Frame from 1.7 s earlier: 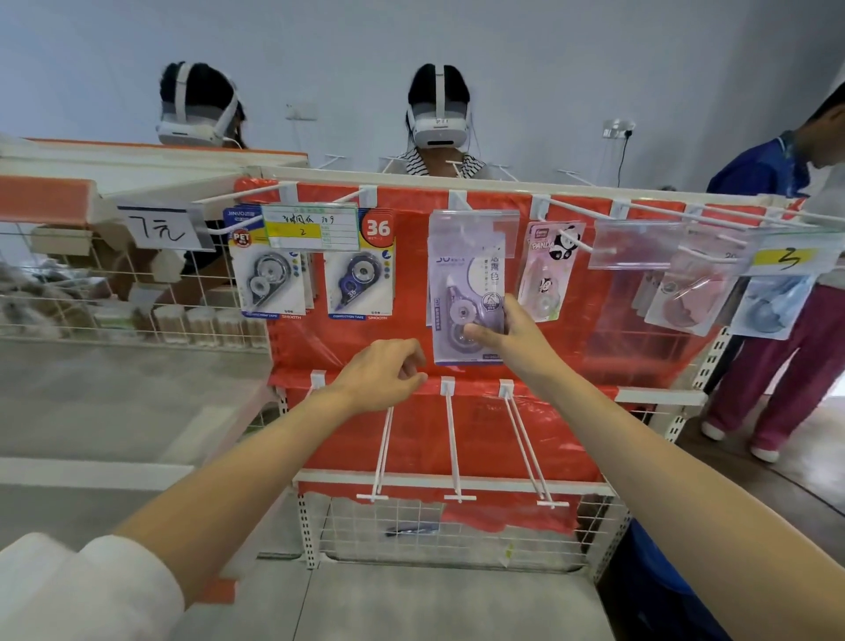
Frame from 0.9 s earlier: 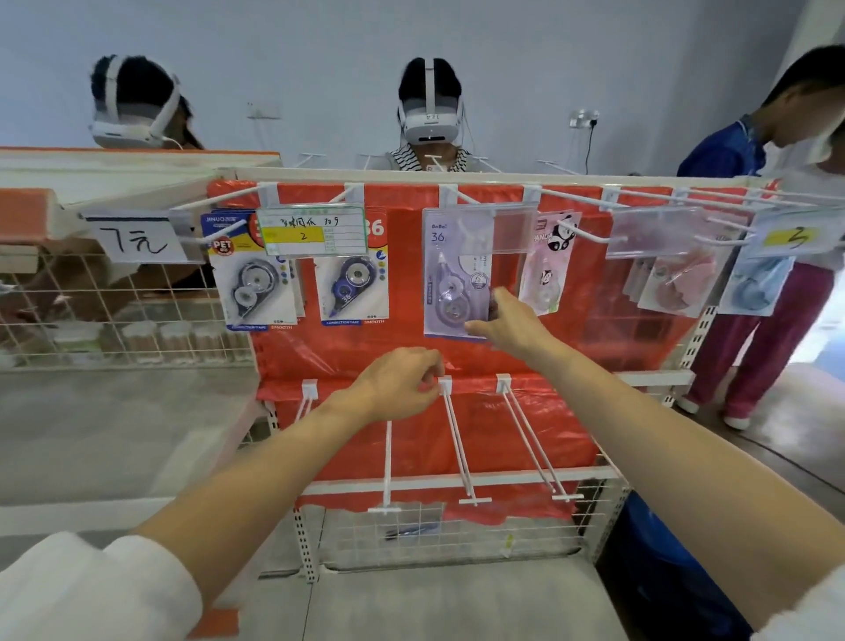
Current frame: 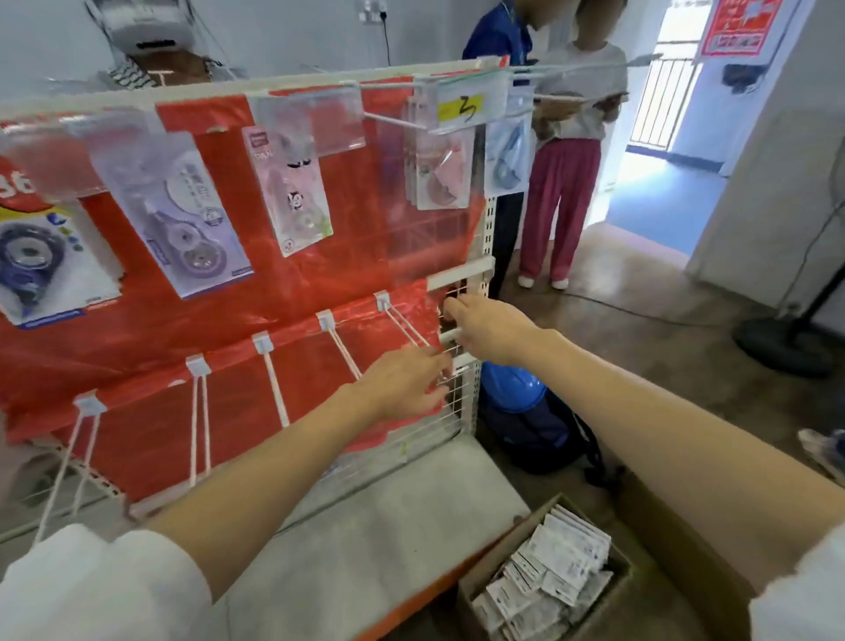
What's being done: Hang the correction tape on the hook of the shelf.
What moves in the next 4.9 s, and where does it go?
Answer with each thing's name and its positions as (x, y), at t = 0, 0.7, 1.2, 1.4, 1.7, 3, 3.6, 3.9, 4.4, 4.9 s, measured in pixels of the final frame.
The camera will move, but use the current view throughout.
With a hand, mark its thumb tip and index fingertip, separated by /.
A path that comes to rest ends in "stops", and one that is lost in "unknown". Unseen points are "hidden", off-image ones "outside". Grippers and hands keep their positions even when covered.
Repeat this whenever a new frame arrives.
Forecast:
pink panda correction tape pack: hidden hidden (518, 583) (518, 583) (518, 583) (513, 586) (503, 580) (511, 577) (532, 538) (510, 448)
peach correction tape pack: hidden hidden hidden hidden hidden (543, 602) (526, 597) (535, 599) (561, 540) (535, 432)
left hand: (447, 380)/(445, 369) (554, 522)/(554, 503) (521, 560)/(519, 554) (512, 578)/(511, 573) (507, 591)/(507, 582) (510, 587)/(507, 581) (497, 578)/(495, 571) (510, 577)/(510, 571) (533, 546)/(532, 538) (528, 438)/(480, 428)
right hand: (462, 322)/(450, 305) (598, 537)/(595, 517) (567, 618)/(572, 608) (539, 613)/(543, 608) (526, 609)/(531, 613) (511, 620)/(509, 608) (511, 607)/(511, 606) (529, 620)/(525, 610) (551, 564)/(544, 555) (542, 457)/(546, 445)

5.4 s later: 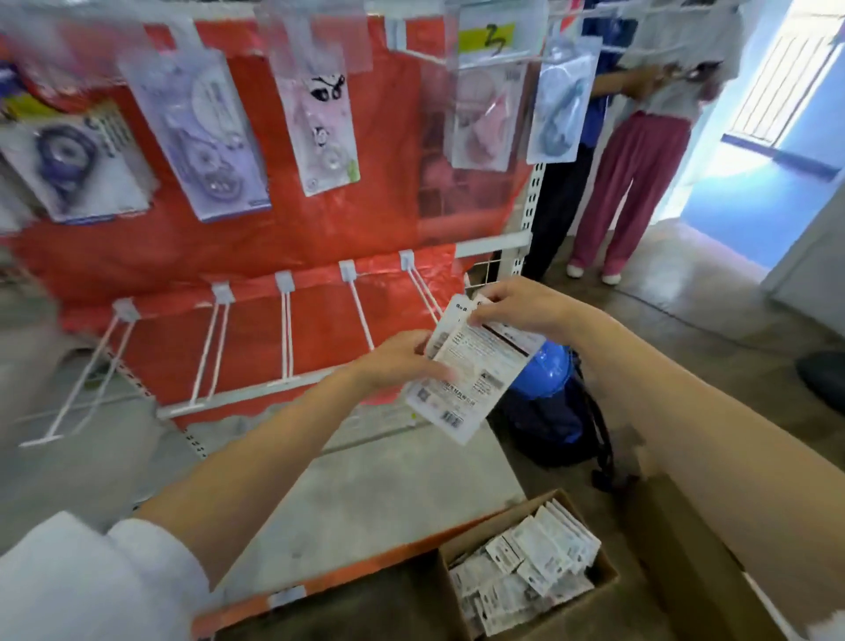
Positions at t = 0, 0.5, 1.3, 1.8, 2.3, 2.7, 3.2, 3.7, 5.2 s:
pink panda correction tape pack: (471, 374) (282, 297) (206, 248) (131, 263) (99, 252) (135, 240) (269, 218) (373, 205) (365, 201)
peach correction tape pack: (449, 324) (223, 267) (190, 256) (169, 250) (168, 236) (229, 211) (351, 189) (442, 168) (435, 133)
left hand: (452, 380)/(453, 360) (282, 307)/(284, 292) (179, 255)/(164, 246) (178, 269)/(185, 247) (149, 255)/(142, 240) (160, 252)/(148, 234) (289, 237)/(280, 214) (390, 222)/(383, 202) (381, 212)/(373, 195)
right hand: (471, 324)/(488, 326) (284, 243)/(301, 238) (177, 271)/(219, 246) (180, 268)/(171, 240) (182, 264)/(198, 240) (240, 242)/(249, 213) (350, 219)/(362, 191) (436, 189)/(453, 161) (425, 175)/(427, 164)

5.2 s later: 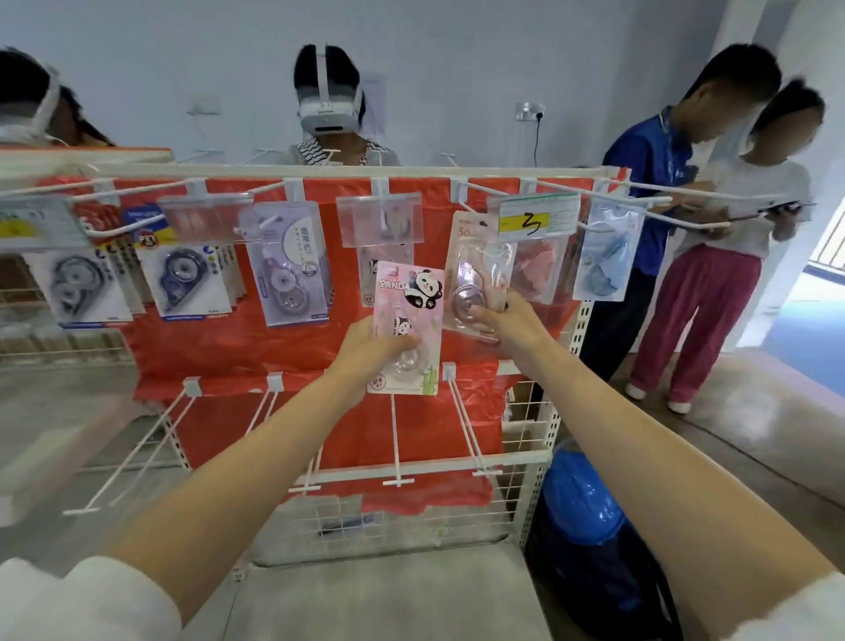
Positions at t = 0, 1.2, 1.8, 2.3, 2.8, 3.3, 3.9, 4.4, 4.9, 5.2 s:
pink panda correction tape pack: (407, 329) (397, 330) (355, 333) (388, 295) (396, 289) (393, 268) (400, 260) (385, 265) stops
peach correction tape pack: (478, 278) (460, 253) stops
left hand: (419, 341)/(415, 325) (405, 345)/(402, 326) (368, 344)/(363, 322) (385, 365)/(369, 361) (369, 373)/(360, 367) (352, 356)/(346, 346) (380, 358)/(378, 349) (429, 384)/(433, 377) (530, 471)/(538, 460) (557, 572)/(565, 559)
right hand: (466, 310)/(469, 301) (451, 339)/(462, 319) (368, 376)/(374, 328) (389, 327)/(415, 302) (400, 316)/(418, 302) (391, 306)/(408, 299) (399, 300)/(416, 299) (448, 320)/(455, 304) (542, 413)/(551, 401) (583, 514)/(593, 496)

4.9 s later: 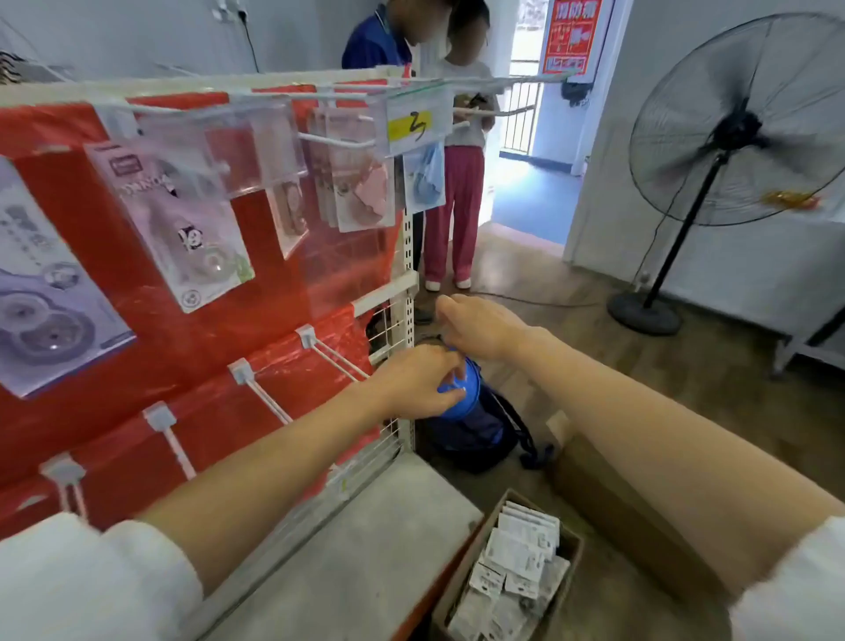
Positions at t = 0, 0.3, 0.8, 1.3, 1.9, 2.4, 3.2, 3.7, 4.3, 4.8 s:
peach correction tape pack: hidden hidden hidden (519, 595) (507, 619) (508, 624) (514, 589) (499, 540) (491, 434) (383, 417)
peach correction tape pack: hidden hidden hidden (495, 585) (480, 605) (484, 616) (487, 575) (471, 533) (500, 481) (440, 471)
left hand: (463, 384)/(461, 372) (509, 448)/(506, 435) (511, 571)/(506, 562) (491, 620)/(487, 621) (485, 632)/(478, 618) outside/(474, 602) (487, 575)/(485, 574) (469, 528)/(447, 505) (485, 475)/(469, 454) (432, 488)/(426, 460)
right hand: (444, 330)/(445, 316) (499, 393)/(498, 376) (537, 533)/(533, 517) (524, 632)/(526, 619) (505, 634)/(520, 631) (504, 631)/(510, 623) (511, 603)/(500, 583) (485, 551)/(482, 528) (516, 457)/(510, 448) (416, 422)/(406, 408)

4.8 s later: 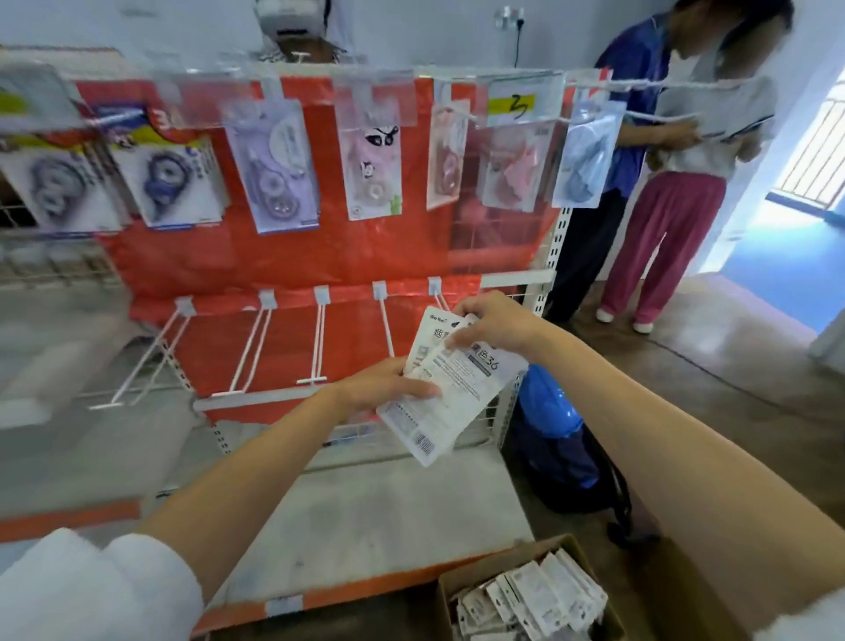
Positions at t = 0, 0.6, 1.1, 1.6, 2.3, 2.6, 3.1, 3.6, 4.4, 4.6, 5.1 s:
peach correction tape pack: (432, 336) (277, 239) (221, 250) (216, 219) (218, 242) (219, 228) (276, 227) (405, 191) (498, 177) (497, 170) (483, 166)
peach correction tape pack: (452, 394) (347, 280) (325, 254) (303, 254) (247, 269) (216, 252) (250, 262) (344, 240) (429, 239) (433, 229) (426, 224)
left hand: (436, 397)/(445, 380) (336, 288)/(326, 260) (254, 267)/(256, 246) (278, 244)/(288, 239) (281, 267)/(293, 258) (263, 278)/(270, 249) (265, 266)/(254, 249) (351, 253)/(342, 235) (439, 249)/(434, 231) (438, 242)/(437, 223) (434, 231)/(434, 215)
right hand: (445, 343)/(445, 331) (344, 292)/(346, 280) (330, 260)/(341, 251) (291, 260)/(305, 250) (280, 293)/(258, 249) (287, 257)/(282, 240) (316, 267)/(337, 246) (418, 234)/(440, 212) (485, 229)/(502, 204) (480, 227)/(497, 199) (483, 209)/(500, 191)

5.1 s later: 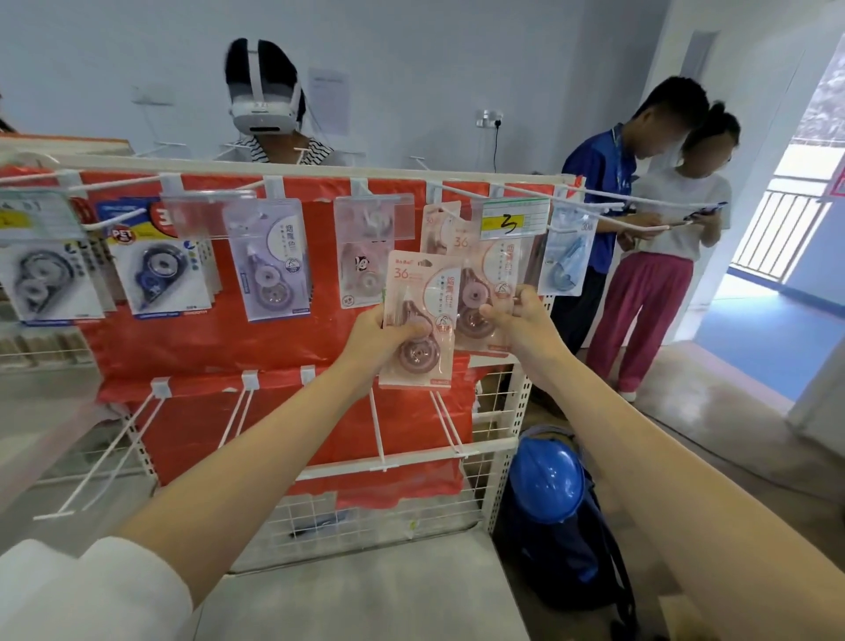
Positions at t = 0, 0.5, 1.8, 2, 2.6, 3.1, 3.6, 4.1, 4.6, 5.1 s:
peach correction tape pack: (483, 293) (427, 256) (478, 239) (478, 239) (478, 239) (478, 239) (478, 239) hidden hidden hidden
peach correction tape pack: (420, 320) (387, 320) (414, 315) (422, 320) (471, 290) (487, 288) (451, 262) (445, 256) stops
left hand: (428, 329)/(428, 314) (394, 327)/(395, 315) (420, 321)/(418, 304) (431, 325)/(429, 307) (456, 328)/(446, 338) (438, 350)/(436, 344) (393, 339)/(393, 332) (394, 348)/(397, 340) (466, 400)/(470, 393) (541, 527)/(543, 519)
right hand: (476, 307)/(491, 289) (444, 287)/(461, 281) (464, 325)/(454, 313) (453, 336)/(449, 322) (473, 317)/(486, 292) (485, 307)/(499, 290) (442, 292)/(461, 291) (436, 294)/(446, 282) (493, 350)/(496, 334) (561, 486)/(571, 468)

